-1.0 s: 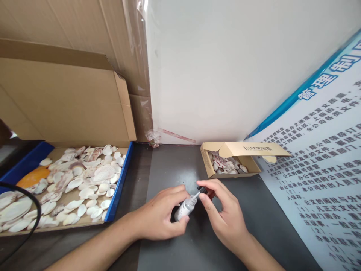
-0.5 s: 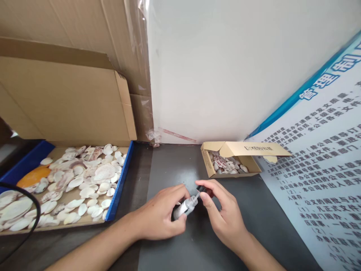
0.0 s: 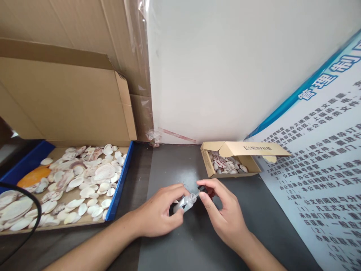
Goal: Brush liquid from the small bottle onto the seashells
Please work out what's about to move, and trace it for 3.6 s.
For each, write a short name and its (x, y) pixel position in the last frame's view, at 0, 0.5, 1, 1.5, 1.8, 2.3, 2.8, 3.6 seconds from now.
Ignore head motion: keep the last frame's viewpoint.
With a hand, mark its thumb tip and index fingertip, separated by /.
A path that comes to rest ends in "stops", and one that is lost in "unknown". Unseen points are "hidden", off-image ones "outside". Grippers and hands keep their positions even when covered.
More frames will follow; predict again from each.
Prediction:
small clear bottle: (184, 205) (184, 203) (184, 203) (183, 203) (183, 203) (178, 175) (168, 147) (166, 154)
black bottle cap with brush: (202, 189) (202, 188) (201, 188) (201, 187) (202, 188) (213, 182) (205, 190) (184, 201)
left hand: (179, 210)/(187, 209) (179, 210)/(186, 207) (180, 210)/(189, 207) (178, 212)/(187, 207) (178, 210)/(187, 207) (178, 179)/(179, 174) (174, 147)/(171, 144) (185, 210)/(178, 207)
right hand: (202, 193)/(197, 187) (203, 192)/(197, 186) (206, 195)/(202, 194) (204, 192)/(199, 184) (205, 192)/(198, 187) (219, 177)/(215, 178) (206, 187)/(211, 197) (181, 208)/(192, 209)

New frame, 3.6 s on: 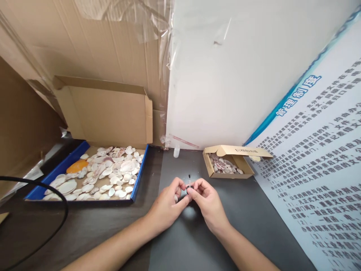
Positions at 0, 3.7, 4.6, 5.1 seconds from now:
black bottle cap with brush: (190, 187) (179, 186) (193, 190) (197, 188)
small white seashell: (176, 198) (169, 193) (172, 186) (174, 186)
left hand: (190, 195)/(184, 194) (182, 190)/(177, 188) (177, 189)/(172, 184) (180, 189)/(176, 184)

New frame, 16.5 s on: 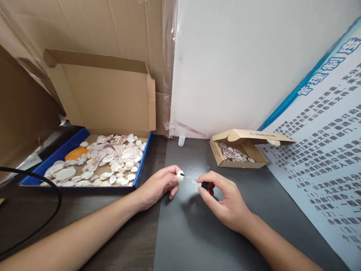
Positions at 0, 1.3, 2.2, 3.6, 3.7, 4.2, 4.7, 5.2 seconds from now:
right hand: (202, 189)/(198, 187) (200, 190)/(196, 188) (201, 189)/(196, 187) (202, 187)/(198, 186) (202, 186)/(199, 186) (202, 187)/(199, 186) (200, 189)/(200, 191) (199, 193)/(201, 195)

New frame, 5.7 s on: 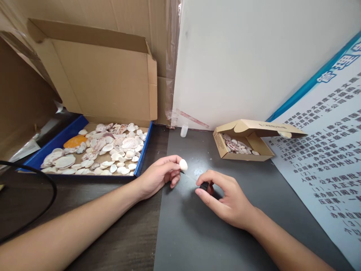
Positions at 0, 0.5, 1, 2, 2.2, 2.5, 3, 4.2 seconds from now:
black bottle cap with brush: (203, 186) (204, 182) (206, 179) stops
right hand: (198, 189)/(199, 189) (201, 185)/(200, 186) (203, 182)/(202, 186) (204, 180)/(204, 183) (204, 180)/(204, 184) (204, 180)/(204, 185) (203, 182)/(203, 185) (203, 181)/(201, 182)

